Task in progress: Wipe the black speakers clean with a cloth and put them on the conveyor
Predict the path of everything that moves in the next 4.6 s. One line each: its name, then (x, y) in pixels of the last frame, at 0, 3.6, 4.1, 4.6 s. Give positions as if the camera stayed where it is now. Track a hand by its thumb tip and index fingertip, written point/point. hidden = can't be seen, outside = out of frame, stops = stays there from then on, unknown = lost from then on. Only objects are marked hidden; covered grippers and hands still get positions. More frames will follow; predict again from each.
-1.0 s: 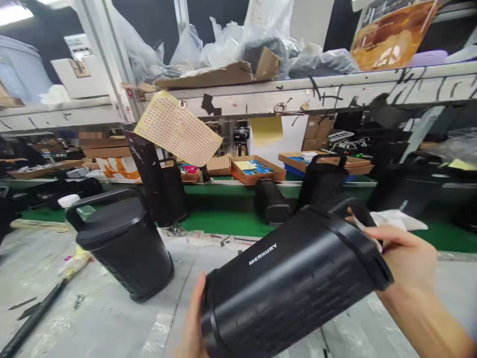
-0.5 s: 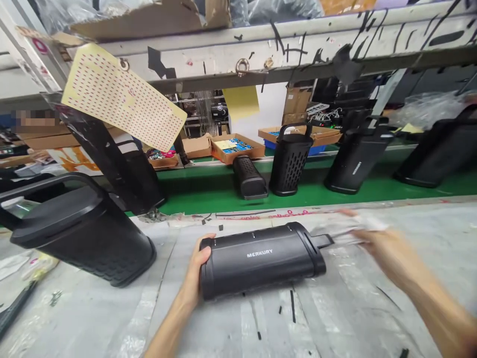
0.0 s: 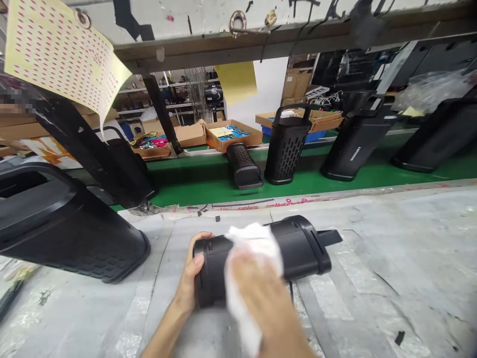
black Merkury speaker: (261, 261) (250, 244) stops
white cloth: (252, 264) hidden (290, 245) (262, 246)

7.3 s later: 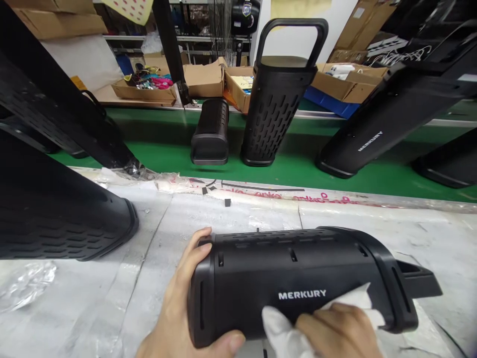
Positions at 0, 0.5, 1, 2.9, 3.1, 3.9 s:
black Merkury speaker: (298, 283) (288, 297) (280, 314) (299, 324) (286, 337) outside
left hand: (238, 330)/(205, 244) (231, 323)/(204, 248) outside/(190, 270) outside/(203, 311) outside/(174, 299) outside/(175, 318)

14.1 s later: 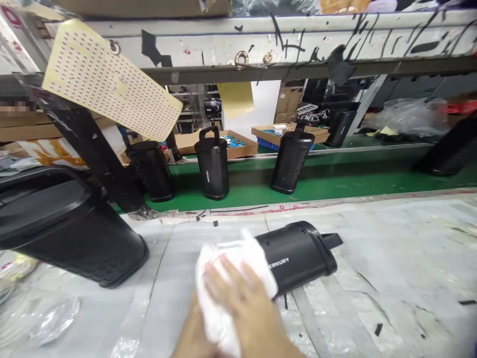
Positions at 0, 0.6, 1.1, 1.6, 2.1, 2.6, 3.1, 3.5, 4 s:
black Merkury speaker: (279, 265) (268, 264) (256, 260) (228, 240) (277, 263) (279, 265) (269, 261) (251, 237) (264, 247)
white cloth: (233, 278) (336, 226) (295, 185) (289, 242) (288, 204) (296, 195) (327, 206) (346, 208) (331, 212)
right hand: (214, 324)/(202, 276) (333, 217)/(330, 225) (283, 180)/(278, 203) (283, 207)/(264, 218) (282, 207)/(269, 210) (302, 212)/(281, 214) (333, 222)/(301, 203) (357, 192)/(316, 182) (317, 186)/(301, 200)

